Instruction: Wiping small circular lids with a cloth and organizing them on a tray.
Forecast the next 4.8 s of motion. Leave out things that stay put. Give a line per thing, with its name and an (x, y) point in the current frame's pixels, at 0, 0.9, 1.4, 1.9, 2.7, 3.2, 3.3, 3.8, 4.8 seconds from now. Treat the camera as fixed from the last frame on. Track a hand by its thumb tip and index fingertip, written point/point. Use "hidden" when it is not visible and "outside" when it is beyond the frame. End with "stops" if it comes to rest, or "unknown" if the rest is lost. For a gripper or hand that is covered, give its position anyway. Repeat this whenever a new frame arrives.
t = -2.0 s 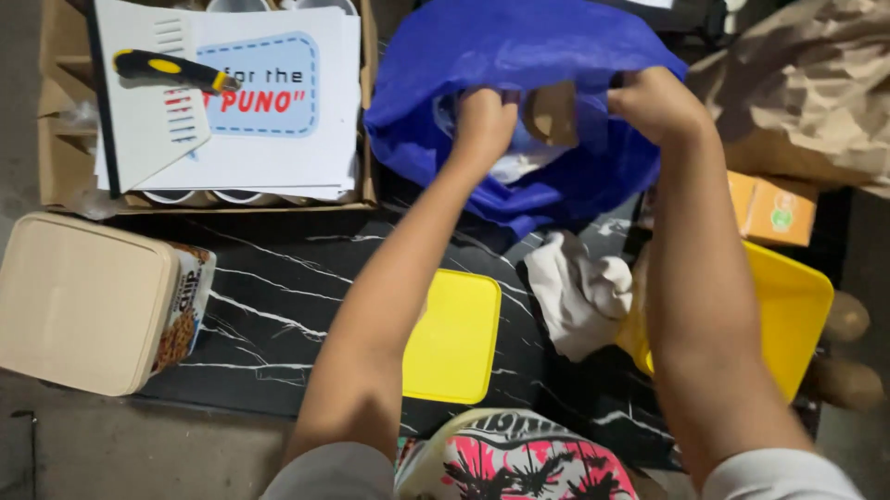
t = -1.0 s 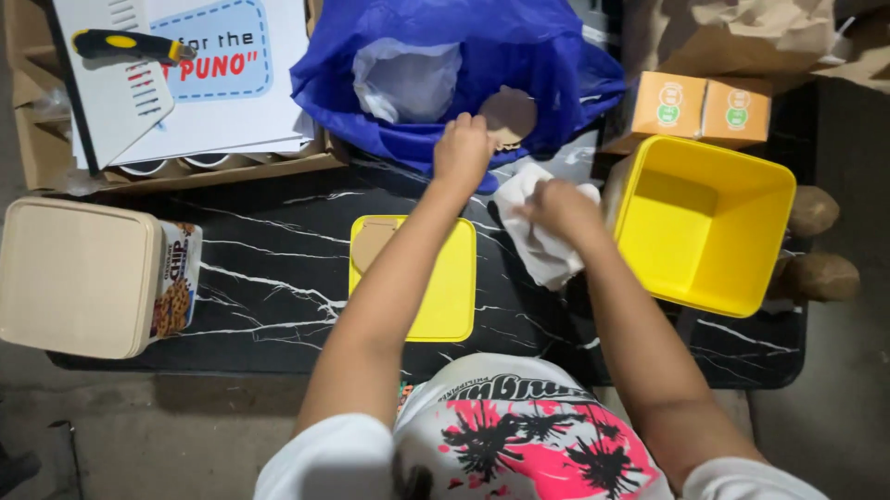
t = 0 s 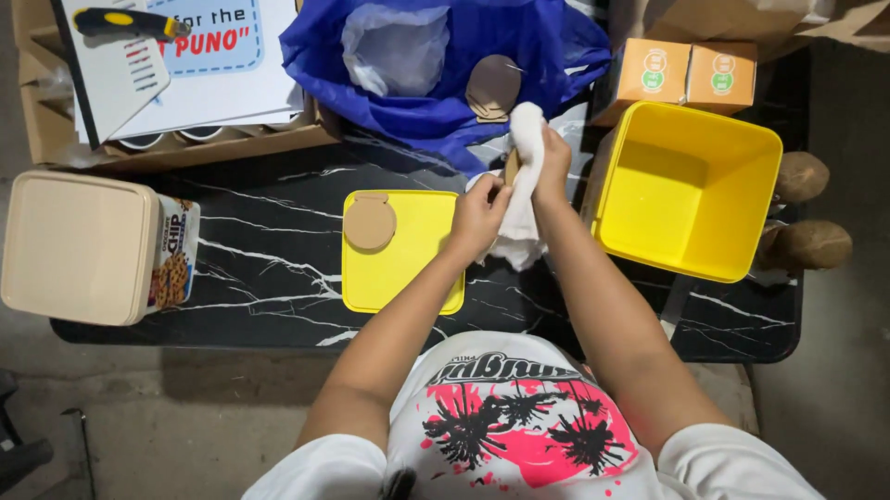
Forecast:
white cloth: (523, 187) (534, 181) (531, 178) (550, 168) (511, 198) (515, 199) (518, 222) (529, 218) (529, 218)
round brown lid: (512, 168) (518, 166) (510, 158) (519, 164) (497, 187) (450, 174) (413, 175) (374, 216) (378, 216)
left hand: (507, 190)/(502, 188) (516, 194)/(513, 176) (512, 170)/(515, 168) (519, 185)/(515, 191) (503, 197)/(504, 177) (431, 172)/(427, 153) (395, 176)/(388, 161) (367, 233)/(352, 229) (436, 199)/(422, 177)
right hand: (528, 130)/(522, 137) (561, 124)/(546, 133) (530, 142)/(537, 134) (585, 136)/(556, 140) (507, 176)/(515, 167) (518, 178)/(533, 167) (517, 190)/(539, 176) (381, 194)/(369, 179) (507, 90)/(515, 70)

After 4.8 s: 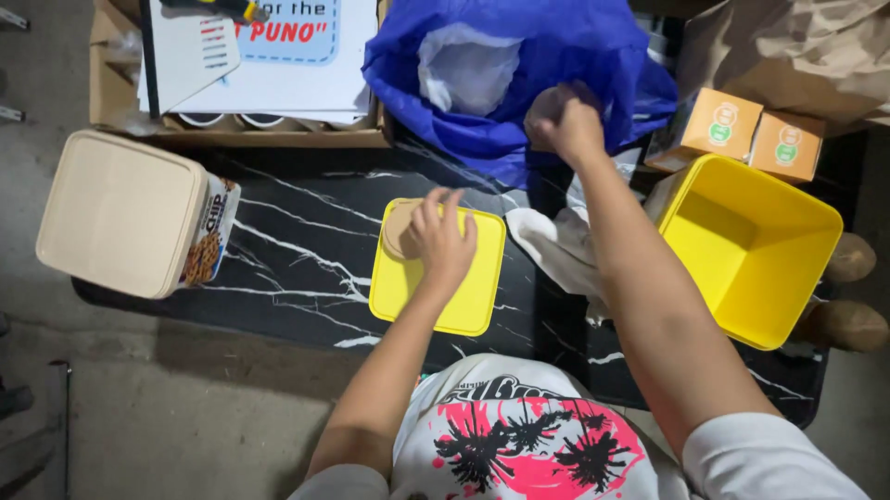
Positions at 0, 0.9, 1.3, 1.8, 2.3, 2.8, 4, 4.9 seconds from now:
white cloth: (559, 254) (547, 249) (539, 226) (556, 198) (601, 204) (551, 174) (607, 172) (563, 207)
round brown lid: (551, 114) (505, 184) (565, 213) (553, 215) (541, 217) hidden (542, 202) (420, 221)
left hand: (466, 218)/(455, 194) (493, 195)/(490, 196) (523, 225)/(521, 228) (545, 232)/(545, 219) (530, 227)/(530, 211) (555, 229)/(554, 223) (524, 180)/(531, 182) (417, 187)/(413, 177)
right hand: (553, 112)/(564, 92) (551, 222)/(558, 203) (559, 226)/(577, 203) (563, 204)/(572, 184) (654, 151)/(613, 144) (579, 185)/(597, 158) (598, 194)/(611, 181) (563, 221)/(574, 206)

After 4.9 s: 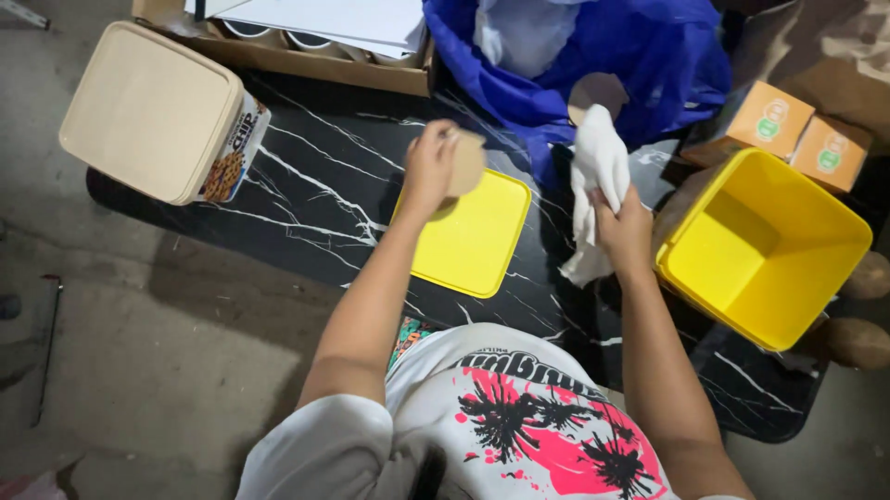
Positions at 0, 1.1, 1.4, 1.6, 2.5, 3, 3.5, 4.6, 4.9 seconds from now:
white cloth: (595, 181) (630, 200) (671, 150) (638, 133) (643, 155) (572, 154) (570, 155) (621, 187) (633, 197)
round brown lid: (598, 96) (602, 101) (618, 169) (604, 177) (605, 174) (578, 187) (554, 200) (450, 175) hidden
left hand: (457, 137)/(453, 129) (601, 138)/(580, 90) (611, 191)/(611, 153) (601, 205)/(605, 205) (590, 196)/(591, 190) (557, 176)/(571, 182) (566, 211)/(567, 210) (472, 171)/(463, 145) (558, 133)/(553, 107)
right hand: (593, 194)/(605, 182) (665, 202)/(632, 179) (668, 177)/(642, 159) (646, 143)/(644, 136) (670, 143)/(642, 144) (583, 183)/(592, 159) (586, 171)/(602, 157) (628, 186)/(628, 176) (672, 199)/(632, 182)

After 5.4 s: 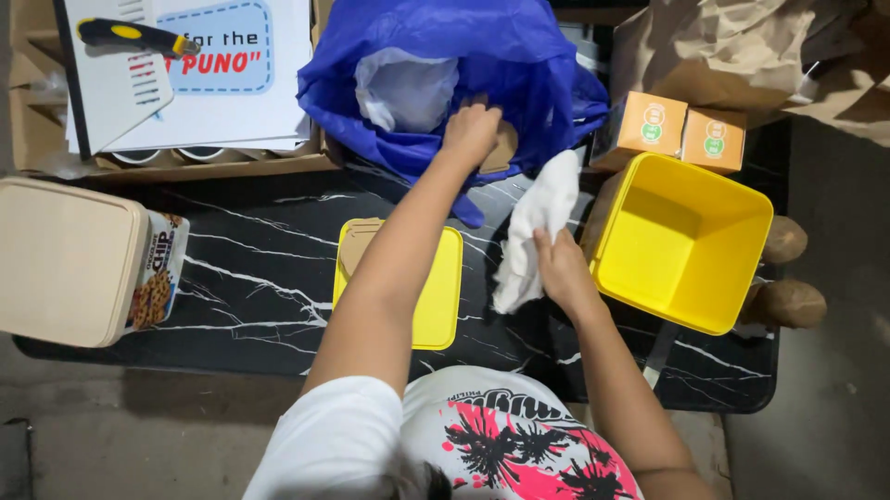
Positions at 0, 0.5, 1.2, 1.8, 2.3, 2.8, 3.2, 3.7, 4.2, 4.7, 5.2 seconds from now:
white cloth: (535, 225) (547, 227) (543, 232) (535, 270) (526, 279) (513, 305) (474, 324) (470, 327) (511, 314) stops
stack of round brown lids: (357, 247) (357, 247) (357, 247) (357, 247) (357, 247) (357, 247) (357, 247) (357, 247) (388, 249) (394, 256) (408, 259)
round brown lid: (498, 146) (467, 173) (496, 202) (523, 229) (502, 229) (511, 239) (433, 214) (378, 258) hidden hidden hidden
left hand: (488, 147)/(492, 111) (464, 181)/(455, 180) (506, 246)/(505, 225) (517, 259)/(515, 233) (480, 227)/(487, 209) (496, 236)/(503, 228) (405, 187)/(407, 188) (375, 240)/(350, 222) (386, 250)/(366, 225) (394, 271)/(373, 236) (407, 275)/(383, 238)
right hand: (543, 227)/(543, 235) (572, 204)/(552, 232) (536, 218)/(516, 206) (569, 196)/(536, 190) (560, 213)/(517, 207) (550, 205)/(531, 205) (523, 230)/(516, 227) (520, 234)/(544, 216) (408, 235)/(415, 224) (414, 267)/(413, 234) (430, 271)/(427, 225)

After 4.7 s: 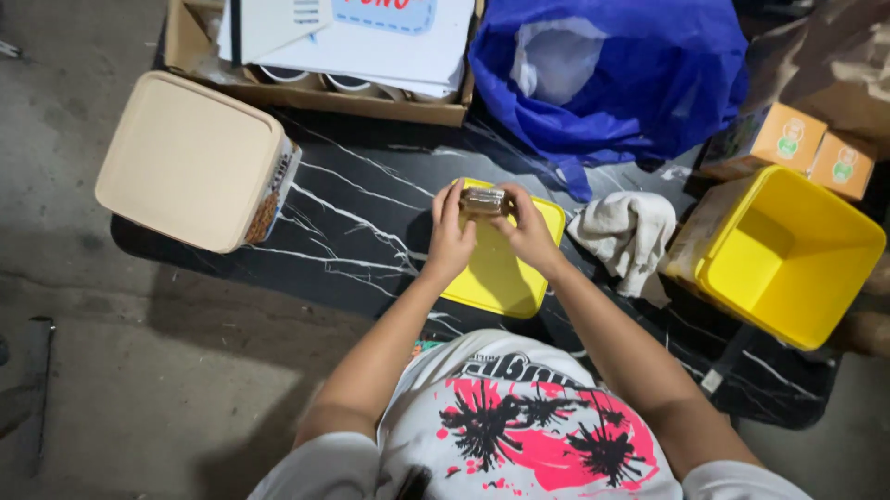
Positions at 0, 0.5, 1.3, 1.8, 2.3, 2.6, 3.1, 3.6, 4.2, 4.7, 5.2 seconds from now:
stack of round brown lids: (484, 203) (497, 208) (541, 197) (613, 222) (611, 227) (609, 228) (616, 231) (628, 236) (625, 234) stops
left hand: (471, 223)/(459, 183) (481, 230)/(470, 186) (549, 210)/(529, 159) (598, 224)/(596, 182) (598, 229)/(597, 184) (598, 229)/(599, 185) (602, 232)/(600, 188) (606, 236)/(603, 188) (604, 233)/(601, 186) stops
right hand: (490, 223)/(495, 190) (503, 230)/(512, 183) (541, 227)/(568, 181) (600, 250)/(611, 179) (605, 253)/(611, 184) (602, 252)/(610, 183) (596, 256)/(609, 186) (607, 258)/(615, 185) (603, 255)/(613, 184) (598, 248)/(612, 179) (610, 241)/(617, 181)

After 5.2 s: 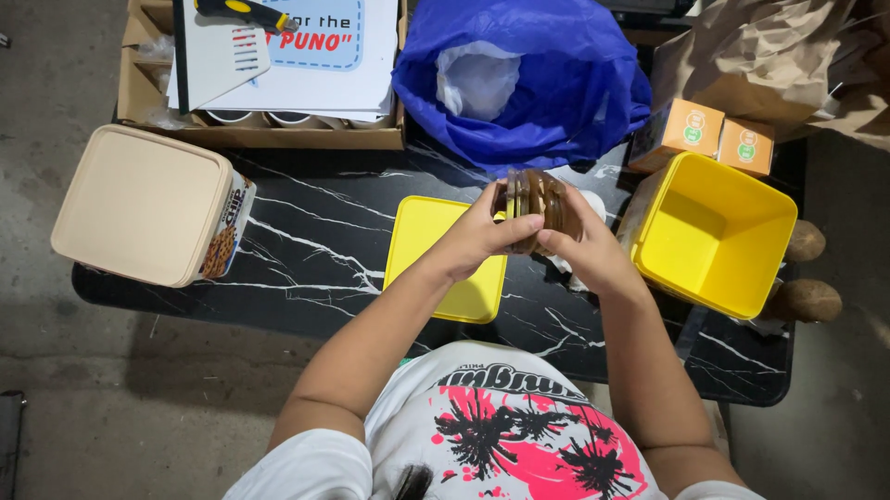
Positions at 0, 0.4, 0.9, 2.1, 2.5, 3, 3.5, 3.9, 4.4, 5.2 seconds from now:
stack of round brown lids: (533, 208) (529, 209) (528, 209) (525, 209) (501, 212) (449, 222) (456, 220) (420, 210) (432, 238) (395, 205)
left hand: (533, 220)/(527, 185) (535, 221)/(527, 184) (534, 219)/(526, 185) (530, 221)/(517, 184) (506, 216)/(486, 183) (437, 238)/(434, 202) (438, 240)/(430, 200) (406, 209)/(394, 193) (421, 236)/(407, 223) (390, 207)/(368, 189)
right hand: (541, 233)/(541, 182) (528, 244)/(533, 181) (527, 240)/(530, 181) (519, 242)/(524, 182) (496, 249)/(504, 188) (459, 239)/(458, 208) (464, 232)/(463, 198) (440, 216)/(435, 192) (530, 253)/(539, 236) (511, 165)/(509, 157)

